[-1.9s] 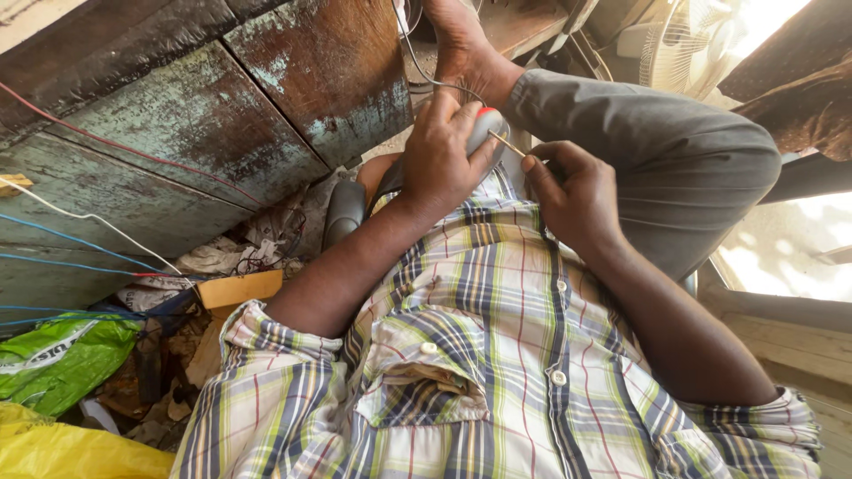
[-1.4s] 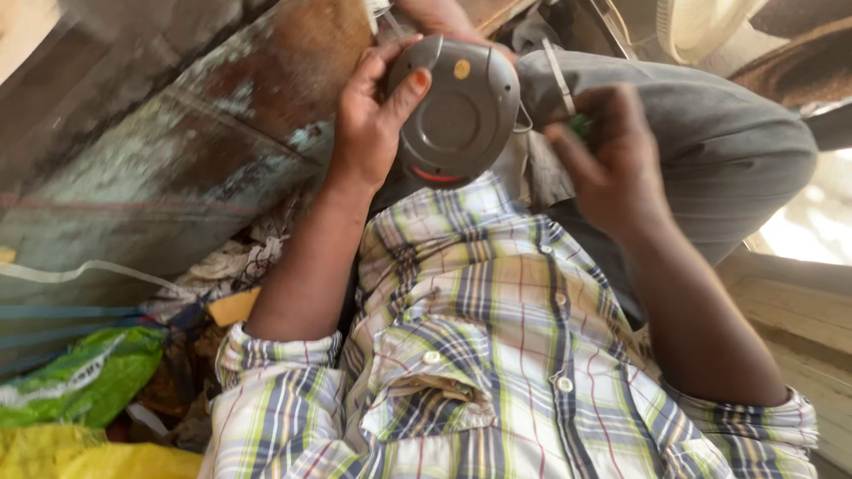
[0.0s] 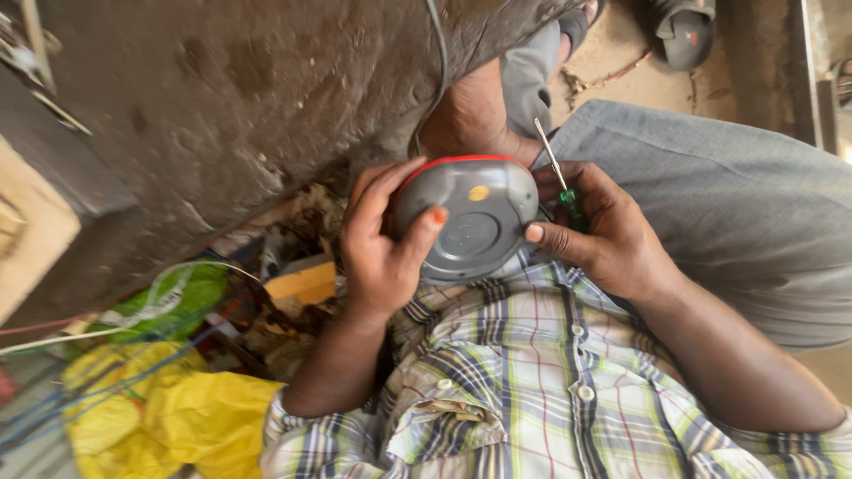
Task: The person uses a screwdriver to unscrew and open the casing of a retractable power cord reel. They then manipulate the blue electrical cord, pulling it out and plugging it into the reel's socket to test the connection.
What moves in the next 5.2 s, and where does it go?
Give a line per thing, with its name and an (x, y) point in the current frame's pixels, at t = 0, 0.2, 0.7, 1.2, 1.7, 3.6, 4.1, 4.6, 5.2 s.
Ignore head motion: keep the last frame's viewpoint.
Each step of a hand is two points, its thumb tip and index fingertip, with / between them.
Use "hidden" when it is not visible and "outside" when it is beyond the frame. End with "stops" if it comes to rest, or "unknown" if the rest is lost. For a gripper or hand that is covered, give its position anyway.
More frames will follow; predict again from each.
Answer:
red and grey extension cord reel: (466, 217) (486, 208) (546, 204) (542, 203) (547, 200) hidden outside outside outside
green-handled screwdriver: (563, 184) (572, 166) (644, 166) (612, 231) (601, 223) (581, 256) (510, 173) (405, 52) outside
left hand: (435, 214)/(413, 168) (452, 249)/(421, 197) (512, 200)/(493, 151) (511, 203)/(493, 154) (522, 206)/(504, 158) outside (169, 227)/(126, 185) (251, 246)/(222, 212) (374, 315)/(351, 295)
right hand: (530, 232)/(534, 179) (525, 224)/(538, 160) (599, 226)/(607, 178) (585, 281)/(581, 239) (576, 282)/(562, 241) (560, 215)/(541, 140) (478, 164)/(494, 103) (426, 166)/(402, 103) (331, 38)/outside

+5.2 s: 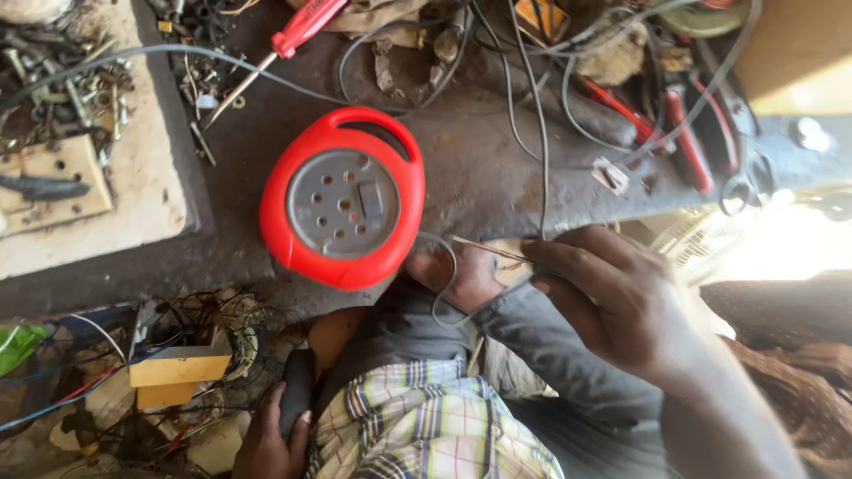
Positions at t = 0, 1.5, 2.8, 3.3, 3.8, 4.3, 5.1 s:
blue test cord with white plug: (47, 399) (47, 399) outside outside outside outside (349, 451)
left hand: (307, 410)/(284, 381) (327, 431)/(304, 402) outside outside outside outside unknown
right hand: (539, 286)/(530, 251) (448, 406)/(367, 319) (463, 472)/(456, 416) outside outside/(323, 414) outside outside

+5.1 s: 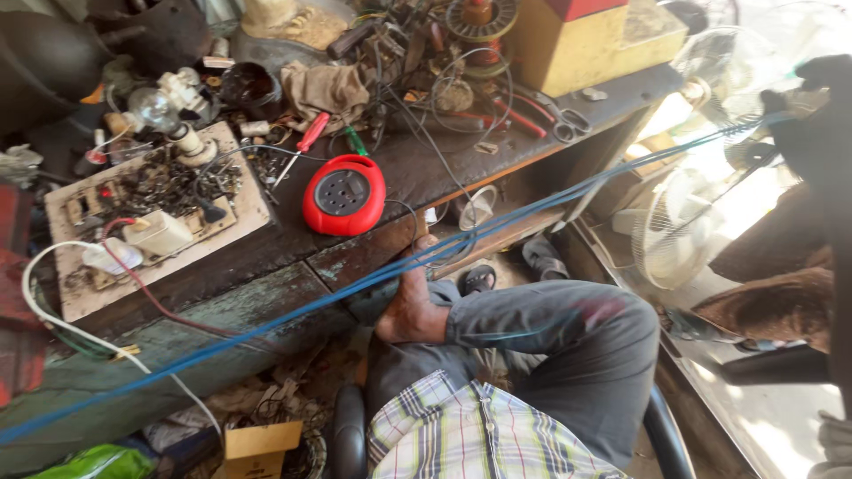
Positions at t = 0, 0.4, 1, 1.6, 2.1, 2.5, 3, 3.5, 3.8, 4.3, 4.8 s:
blue test cord with white plug: (399, 269) (493, 329) (466, 181) (486, 302) (491, 281) (449, 322) (458, 327) (464, 335) (448, 324) (431, 329) (445, 317)
left hand: (104, 249)/(157, 243) (165, 296)/(195, 285) (499, 244)/(514, 251) (569, 252)/(583, 268) (535, 272)/(539, 267) (548, 301)/(540, 293) (555, 311)/(554, 290) (549, 320)/(556, 302) (514, 301)/(520, 301) (514, 286)/(507, 283) (521, 303)/(520, 302)
right hand: (756, 99)/(781, 82) (736, 125)/(748, 130) (588, 293)/(608, 234) (457, 370)/(475, 358) (517, 382)/(510, 351) (551, 290)/(561, 252) (559, 290)/(546, 251) (570, 283)/(549, 278) (575, 279)/(556, 285) (517, 345)/(516, 344) (597, 268)/(581, 271)

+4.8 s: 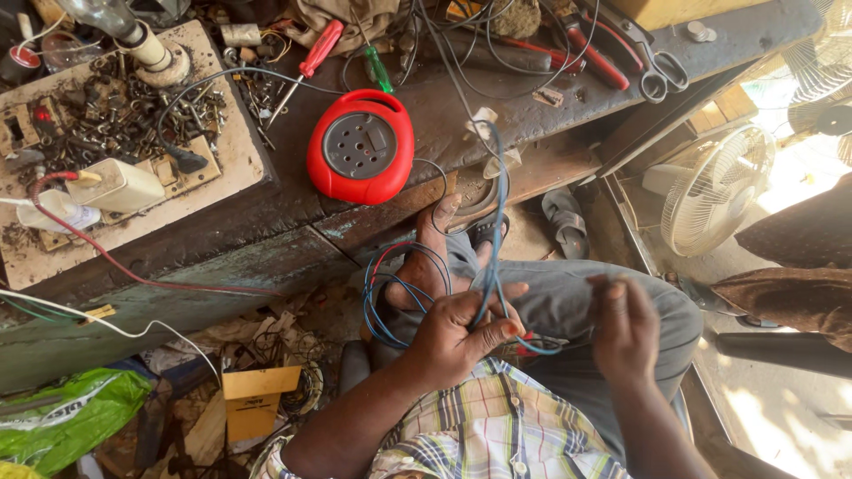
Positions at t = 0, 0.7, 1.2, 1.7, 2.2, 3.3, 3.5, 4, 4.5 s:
red and grey extension cord reel: (361, 146) (361, 146) (361, 146) (361, 146) (361, 146) (361, 146) (361, 146) (354, 133) (342, 125)
blue test cord with white plug: (433, 295) (321, 340) (495, 363) (526, 356) (478, 375) (413, 337) (423, 321) (431, 334) (424, 322)
left hand: (517, 330)/(516, 326) (228, 443)/(238, 381) (606, 387)/(619, 364) (521, 333)/(546, 317) (438, 233)/(410, 201) (388, 294)/(378, 284) (359, 213)/(331, 191) (413, 190)/(378, 127) (203, 182)/(166, 170)
right hand: (616, 287)/(595, 284) (698, 300)/(692, 300) (683, 374)/(669, 363) (709, 349)/(697, 323) (647, 420)/(629, 419) (564, 286)/(547, 285) (556, 244)/(545, 241) (580, 214)/(574, 210) (570, 221)/(571, 216)

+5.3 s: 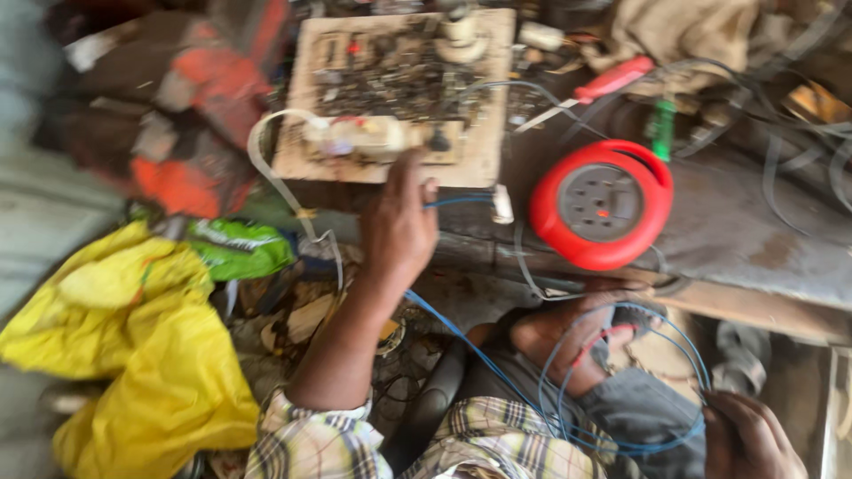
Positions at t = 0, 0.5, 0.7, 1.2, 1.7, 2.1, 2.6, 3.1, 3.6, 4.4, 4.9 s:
blue test cord with white plug: (546, 406) (530, 410) (528, 413) (531, 412) (547, 427) (557, 432) (557, 432) (548, 421) (546, 421) (547, 423) (543, 417)
left hand: (429, 180)/(417, 150) (408, 174)/(389, 145) (418, 206)/(395, 160) (412, 190)/(399, 162) (534, 195)/(507, 195) (603, 242)/(538, 206) (569, 186)/(582, 157) (592, 167)/(598, 178) (592, 170)/(588, 177) (564, 169)/(566, 162) (568, 169)/(578, 163)
right hand: (709, 404)/(717, 403) (668, 404)/(673, 393) (647, 410)/(648, 392) (693, 421)/(694, 417) (683, 438)/(686, 423) (696, 434)/(702, 425) (682, 438)/(688, 424) (712, 436)/(723, 432) (731, 446)/(742, 441) (716, 427)/(728, 420) (710, 430)/(724, 422)

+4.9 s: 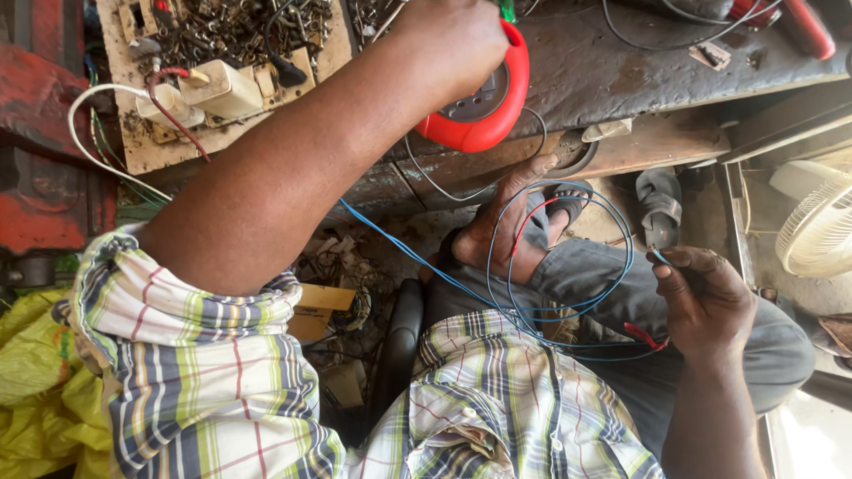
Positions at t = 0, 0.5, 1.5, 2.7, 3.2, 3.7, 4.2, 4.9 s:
blue test cord with white plug: (513, 313) (511, 313) (507, 278) (468, 276) (490, 270) (649, 304) (573, 267) (490, 270)
left hand: (461, 65)/(469, 56) (473, 62)/(477, 52) (498, 49)/(497, 41) (669, 271)/(684, 255) (698, 262)/(708, 247) (710, 280)/(731, 275) (740, 301)/(754, 288) (727, 304)/(744, 285)
right hand: (661, 269)/(670, 257) (659, 271)/(667, 264) (640, 254)/(646, 248) (694, 256)/(701, 251) (735, 263)/(745, 260) (736, 293)/(736, 285) (750, 305)/(747, 297) (751, 302)/(747, 300)

